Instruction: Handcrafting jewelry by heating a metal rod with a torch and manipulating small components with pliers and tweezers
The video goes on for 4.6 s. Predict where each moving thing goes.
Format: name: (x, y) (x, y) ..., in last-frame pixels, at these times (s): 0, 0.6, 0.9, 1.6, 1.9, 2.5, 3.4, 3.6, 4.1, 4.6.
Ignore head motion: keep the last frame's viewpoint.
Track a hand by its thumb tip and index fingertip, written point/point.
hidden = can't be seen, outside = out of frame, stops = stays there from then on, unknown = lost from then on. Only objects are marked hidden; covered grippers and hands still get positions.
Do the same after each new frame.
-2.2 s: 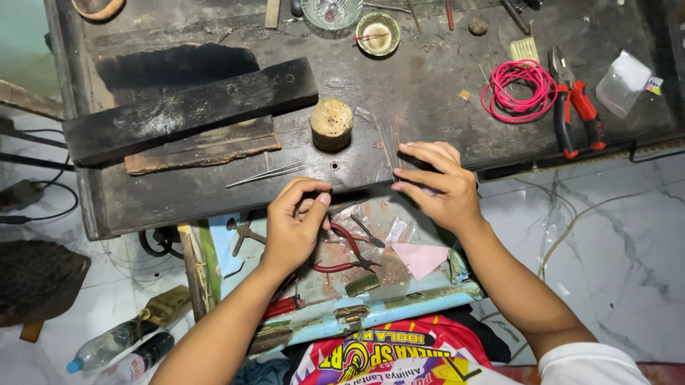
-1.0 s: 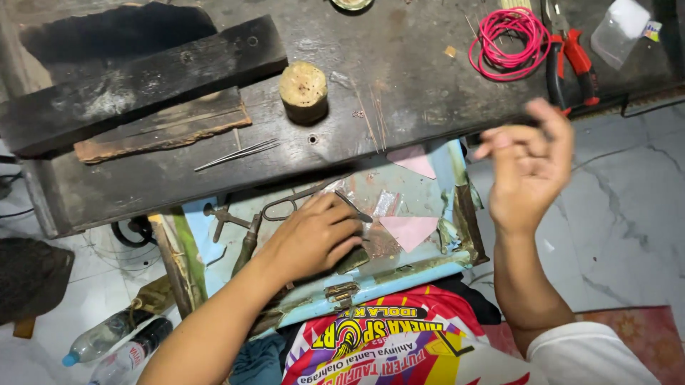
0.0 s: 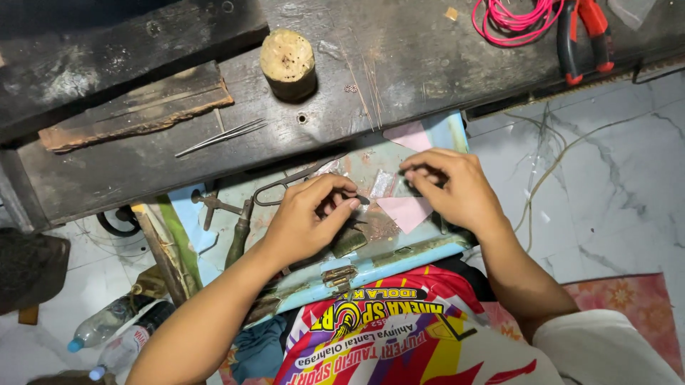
dark metal scissors: (291, 181) (291, 181) (291, 181) (291, 181) (291, 181) (291, 181) (291, 181) (291, 181) (287, 175) (321, 195)
thin copper wire: (398, 174) (379, 199) (361, 179) (341, 166) (342, 166) (330, 182) (376, 110) (374, 108) (374, 103) (367, 107)
left hand: (352, 203)/(354, 191) (363, 210)/(364, 203) (351, 195)/(358, 184) (326, 186)/(336, 174) (329, 188)/(338, 179) (322, 190)/(322, 187) (232, 200)/(238, 202) (240, 190)/(248, 180) (265, 185)/(267, 179) (302, 218)/(296, 219)
right hand: (413, 177)/(404, 169) (390, 204)/(388, 176) (397, 223)/(389, 209) (351, 175)/(353, 162) (350, 174)/(355, 161) (338, 184)/(345, 178) (405, 100)/(410, 99) (402, 102)/(408, 101) (407, 101)/(411, 100) (409, 106)/(416, 99)

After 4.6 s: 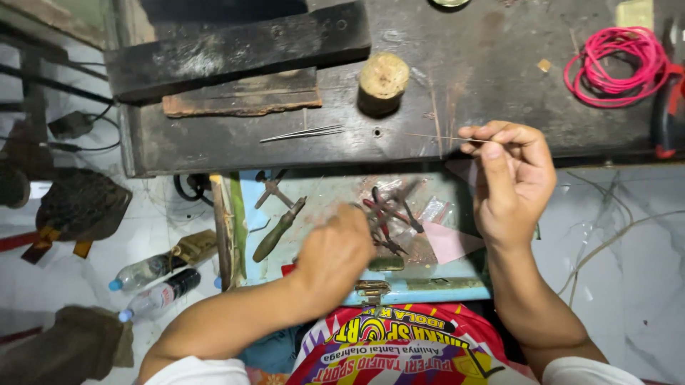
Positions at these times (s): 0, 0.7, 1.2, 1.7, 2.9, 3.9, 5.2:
dark metal scissors: (383, 209) (421, 233) (436, 220) (435, 219) (433, 216) (417, 242) (385, 233)
thin copper wire: (449, 137) (446, 132) (445, 144) (432, 151) (434, 150) (435, 164) (392, 195)
left hand: (357, 225)/(351, 225) (389, 267)/(382, 255) (421, 266)/(425, 255) (426, 262)/(429, 248) (427, 251)/(429, 237) (393, 263)/(403, 246) (386, 204)/(388, 202)
right hand: (492, 144)/(500, 139) (501, 147)/(511, 140) (490, 162)/(507, 152) (479, 168)/(494, 159) (476, 171)/(493, 167) (481, 172)/(498, 165) (402, 193)/(419, 174)

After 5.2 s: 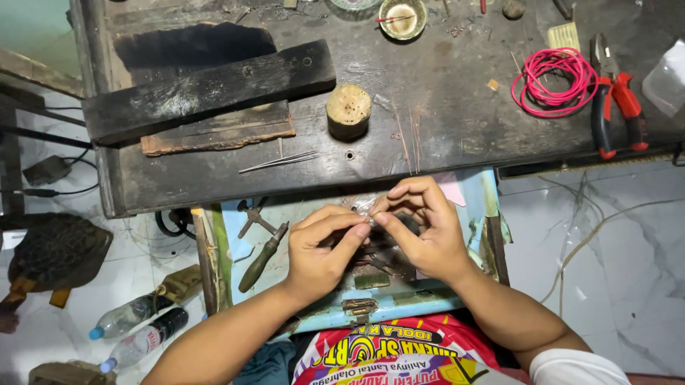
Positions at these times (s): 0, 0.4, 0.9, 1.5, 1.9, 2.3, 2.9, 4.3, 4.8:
dark metal scissors: (369, 257) (369, 257) (369, 257) (369, 257) (369, 257) (369, 257) (381, 240) (406, 244) (409, 243)
thin copper wire: (370, 217) (364, 220) (364, 217) (367, 216) (362, 217) (362, 216) (427, 169) (409, 178) (418, 175)
left hand: (366, 227)/(368, 224) (362, 225)/(363, 228) (360, 222)/(363, 223) (367, 225)/(366, 218) (357, 227)/(361, 224) (357, 225)/(359, 223) (366, 247)/(361, 244) (401, 294)/(411, 285) (403, 284)/(406, 283)
right hand: (380, 215)/(393, 195) (372, 219)/(384, 200) (372, 222)/(370, 209) (379, 214)/(379, 214) (367, 220)/(366, 212) (369, 221)/(364, 210) (451, 164)/(451, 167) (436, 186)/(446, 179) (444, 180)/(454, 175)

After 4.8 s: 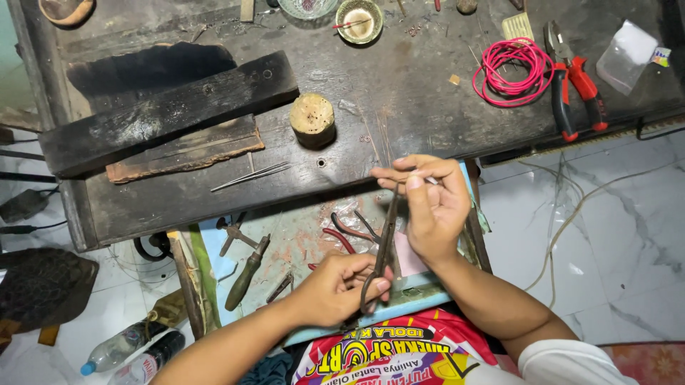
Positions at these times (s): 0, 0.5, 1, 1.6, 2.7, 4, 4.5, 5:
dark metal scissors: (385, 246) (351, 244) (299, 204) stops
small pliers with thin red handles: (335, 247) (335, 247) (335, 247) (335, 247) (345, 264) (336, 215) (338, 220) (336, 221)
thin copper wire: (385, 178) (407, 130) (404, 126) (397, 121) stops
short copper wire piece: hidden hidden hidden hidden (396, 185) (373, 215) (375, 224) (378, 225)
left hand: (384, 288)/(387, 286) (318, 265)/(312, 256) (313, 238)/(311, 237) (273, 195)/(277, 198) (351, 271)/(359, 263) (345, 236)/(355, 209) stops
right hand: (411, 180)/(421, 174) (436, 135)/(435, 139) (425, 139)/(425, 142) (408, 153)/(409, 154) (399, 175)/(402, 155) (385, 220)/(379, 203) (387, 233)/(382, 210) (386, 235)/(383, 215)

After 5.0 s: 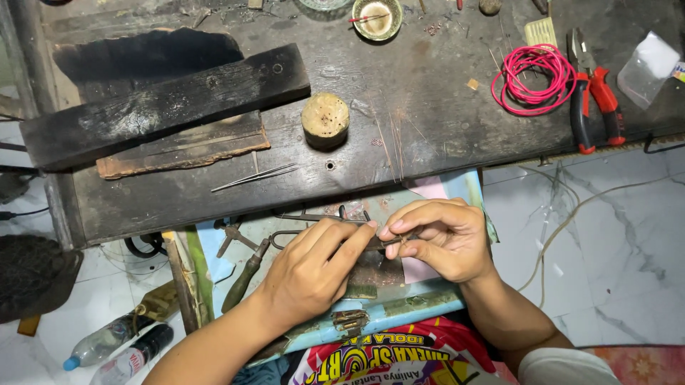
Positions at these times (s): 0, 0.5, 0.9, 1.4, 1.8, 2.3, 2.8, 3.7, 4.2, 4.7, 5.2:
small pliers with thin red handles: (362, 245) (362, 249) (362, 255) (363, 255) (362, 254) (360, 256) (361, 257) (361, 256) (361, 254) (339, 243) (331, 234)
short copper wire piece: (394, 240) (390, 245) (394, 252) (395, 252) (394, 251) (392, 253) (393, 253) (394, 252) (394, 250) (371, 235) (366, 225)
left hand: (355, 253)/(372, 223) (361, 254)/(368, 231) (360, 261)/(362, 246) (361, 260)/(363, 244) (361, 257)/(362, 242) (362, 259)/(367, 240) (362, 261)/(368, 242) (362, 259)/(365, 239) (362, 258)/(366, 239) (341, 249)/(344, 226) (330, 240)/(332, 218)
right hand: (401, 250)/(400, 229) (395, 262)/(395, 230) (402, 262)/(405, 248) (403, 261)/(407, 244) (403, 257)/(408, 247) (400, 255)/(405, 255) (399, 254)/(404, 252) (401, 252)/(404, 249) (403, 252)/(406, 251) (379, 232)/(380, 226) (374, 224)/(374, 220)

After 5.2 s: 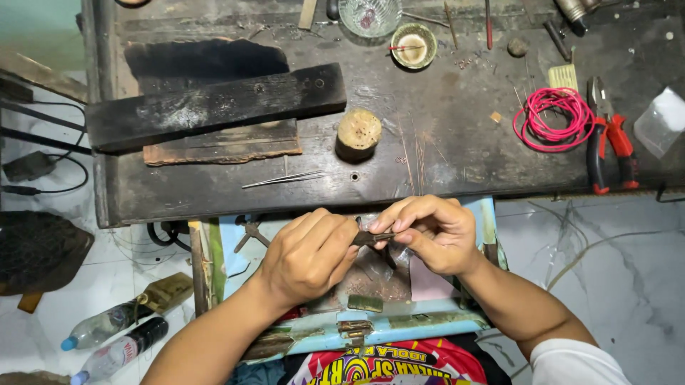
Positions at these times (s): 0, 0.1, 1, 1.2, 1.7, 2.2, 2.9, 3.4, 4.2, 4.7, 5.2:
small pliers with thin red handles: (359, 238) (361, 238) (364, 238) (364, 237) (364, 248) (338, 218) (359, 233) (364, 243) stops
short copper wire piece: (391, 234) (392, 234) (393, 233) (394, 232) (394, 237) (358, 180) (386, 206) (399, 221) stops
tiny copper filigree ornament: (400, 159) (400, 159) (400, 159) (400, 159) (400, 159) (408, 164) (395, 207) (405, 217) stops
left hand: (358, 243)/(360, 225) (360, 243)/(362, 226) (361, 241)/(365, 225) (364, 240)/(367, 229) (369, 250)/(370, 272) (330, 209)/(353, 177) (348, 231)/(374, 203) (365, 251)/(389, 226) stops
right hand: (398, 234)/(398, 231) (400, 234)/(400, 232) (400, 232)/(401, 230) (400, 230)/(399, 232) (404, 233)/(400, 232) (412, 169)/(410, 154) (400, 208)/(401, 204) (404, 222)/(411, 214) (400, 225)/(412, 219) stops

